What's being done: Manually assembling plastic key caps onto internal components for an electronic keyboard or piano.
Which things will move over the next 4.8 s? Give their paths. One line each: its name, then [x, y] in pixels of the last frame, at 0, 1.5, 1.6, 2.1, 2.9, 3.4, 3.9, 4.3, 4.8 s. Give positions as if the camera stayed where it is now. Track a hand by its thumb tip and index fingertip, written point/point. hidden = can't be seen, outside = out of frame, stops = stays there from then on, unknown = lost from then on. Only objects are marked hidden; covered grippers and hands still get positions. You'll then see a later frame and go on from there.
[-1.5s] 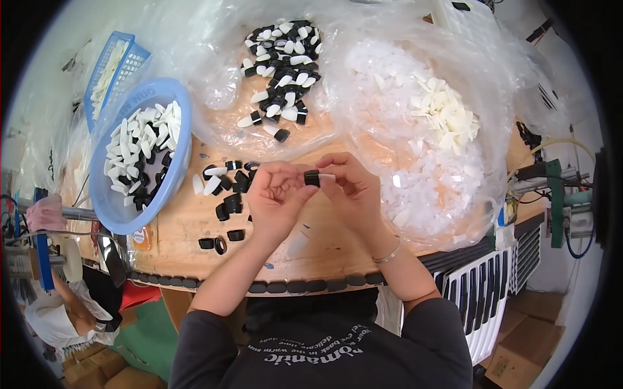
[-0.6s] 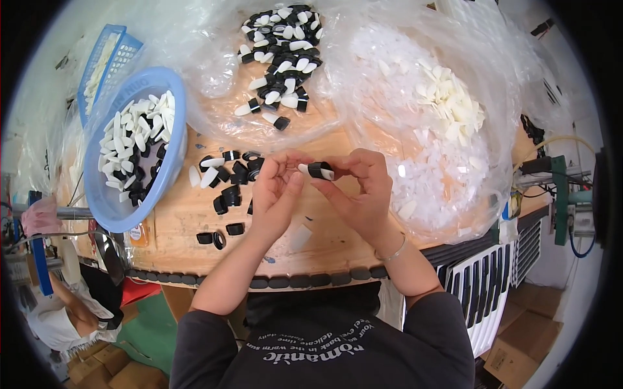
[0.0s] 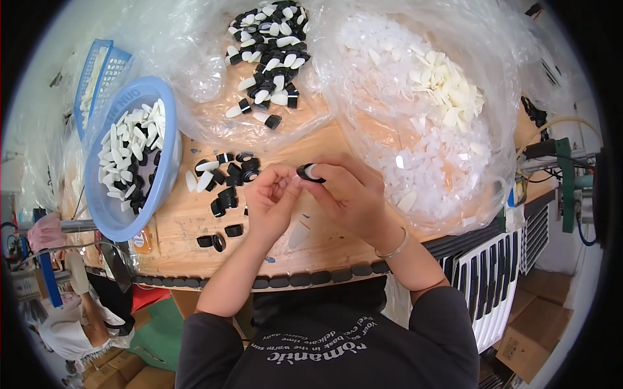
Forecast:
black oval plastic sleeve: [311, 173] [305, 185] [301, 188] [305, 185] [277, 164] [283, 165] [287, 162] [297, 172] [298, 180]
white tapered plastic insert: [310, 172] [305, 184] [301, 187] [305, 184] [275, 165] [279, 167] [283, 165] [293, 174] [298, 180]
small translucent plastic piece: hidden hidden hidden hidden hidden hidden hidden [377, 163] [304, 180]
left hand: [299, 181]/[298, 175] [305, 190]/[304, 176] [303, 188]/[302, 175] [307, 191]/[302, 168] [283, 174]/[266, 145] [289, 176]/[280, 148] [290, 177]/[284, 150] [301, 181]/[288, 159] [300, 187]/[287, 166]
right hand: [307, 183]/[315, 172] [308, 199]/[316, 185] [307, 200]/[315, 187] [308, 197]/[318, 187] [381, 92]/[377, 86] [398, 120]/[396, 118] [402, 115]/[397, 112] [353, 149]/[360, 142] [308, 183]/[314, 184]

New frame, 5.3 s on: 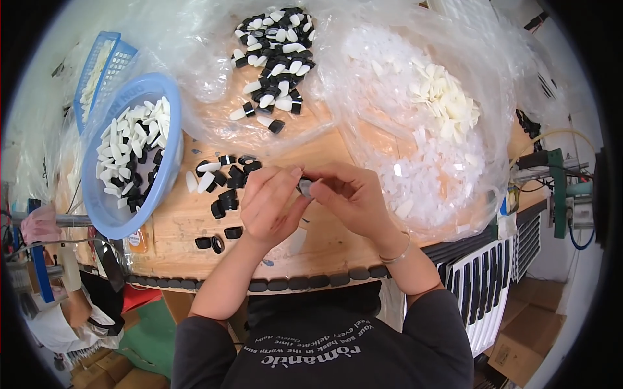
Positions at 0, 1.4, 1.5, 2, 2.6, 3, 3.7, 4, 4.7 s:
black oval plastic sleeve: [305, 188] [305, 195] [304, 193] [277, 168] [292, 175] [299, 181] [304, 192] [302, 187] [319, 183]
white tapered plastic insert: hidden hidden hidden [274, 168] [287, 177] [288, 184] [289, 192] [292, 189] [300, 182]
small translucent plastic piece: hidden hidden hidden hidden [338, 140] [307, 179] hidden hidden hidden
left hand: [303, 191]/[299, 169] [313, 198]/[314, 180] [309, 196]/[311, 179] [279, 178]/[272, 154] [291, 185]/[287, 160] [300, 194]/[293, 167] [305, 202]/[305, 181] [305, 199]/[305, 175] [287, 175]/[288, 169]
right hand: [314, 187]/[308, 174] [303, 192]/[303, 182] [303, 191]/[302, 181] [375, 96]/[373, 94] [340, 136]/[337, 135] [310, 179]/[313, 178] [305, 188]/[301, 179] [303, 189]/[299, 192] [319, 178]/[310, 183]

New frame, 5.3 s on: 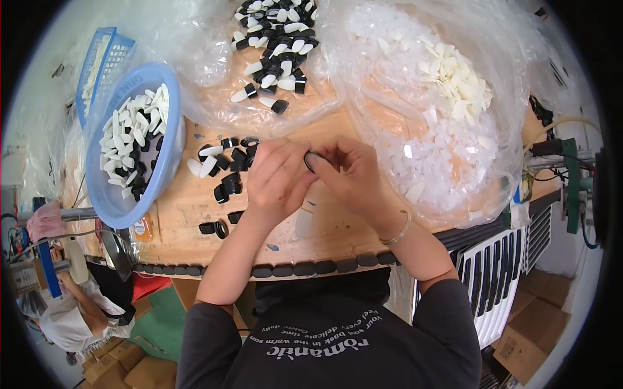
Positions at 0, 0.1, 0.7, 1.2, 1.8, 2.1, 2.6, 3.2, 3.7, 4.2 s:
white tapered plastic insert: [303, 224] [303, 224] [303, 224] [303, 224] [305, 179] [307, 150] [310, 160] [322, 156] [317, 163] [323, 152]
black oval plastic sleeve: hidden hidden hidden hidden [257, 193] [277, 182] [302, 159] [306, 153] [302, 156] [307, 150]
left hand: [314, 170]/[307, 144] [311, 167]/[304, 141] [309, 163]/[303, 132] [301, 188]/[304, 175] [263, 203]/[258, 187] [280, 189]/[274, 177] [307, 168]/[300, 142] [293, 159]/[294, 150] [291, 162]/[291, 157] [293, 161]/[290, 157]
right hand: [311, 162]/[307, 155] [308, 158]/[304, 152] [319, 162]/[312, 143] [302, 55]/[318, 30] [303, 211]/[312, 202] [314, 145]/[316, 137] [318, 161]/[312, 154] [313, 164]/[307, 152] [309, 165]/[305, 155] [307, 164]/[310, 147]

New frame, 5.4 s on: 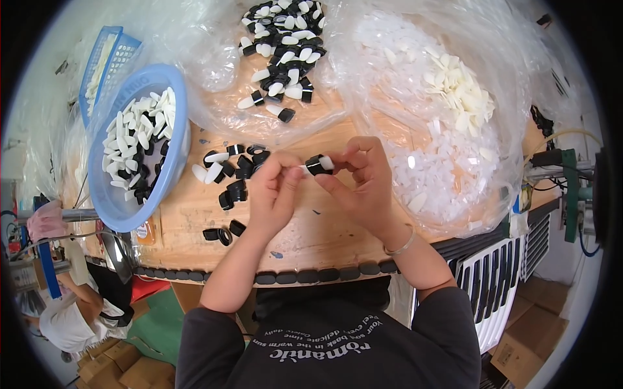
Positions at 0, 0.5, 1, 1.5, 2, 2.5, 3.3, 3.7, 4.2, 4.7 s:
white tapered plastic insert: [323, 163] [321, 170] [312, 177] [305, 177] [309, 173] [308, 177] [303, 172] [301, 170] hidden hidden
black oval plastic sleeve: [317, 165] [318, 171] [310, 177] [306, 177] [309, 173] [307, 177] [318, 178] [300, 169] [313, 179] [315, 181]
left hand: [300, 169]/[301, 171] [309, 178]/[310, 173] [306, 183]/[307, 170] [301, 176]/[301, 169] [304, 181]/[303, 157] [302, 179]/[303, 165] [308, 182]/[317, 166] [303, 176]/[303, 155] [309, 185]/[315, 167] [311, 188]/[316, 168]
right hand: [316, 182]/[339, 153] [318, 182]/[327, 169] [318, 187]/[319, 179] [320, 189]/[316, 183] [314, 187]/[321, 177] [323, 185]/[323, 176] [326, 178]/[326, 177] [328, 181]/[327, 169] [329, 182]/[329, 176] [327, 183]/[328, 179]

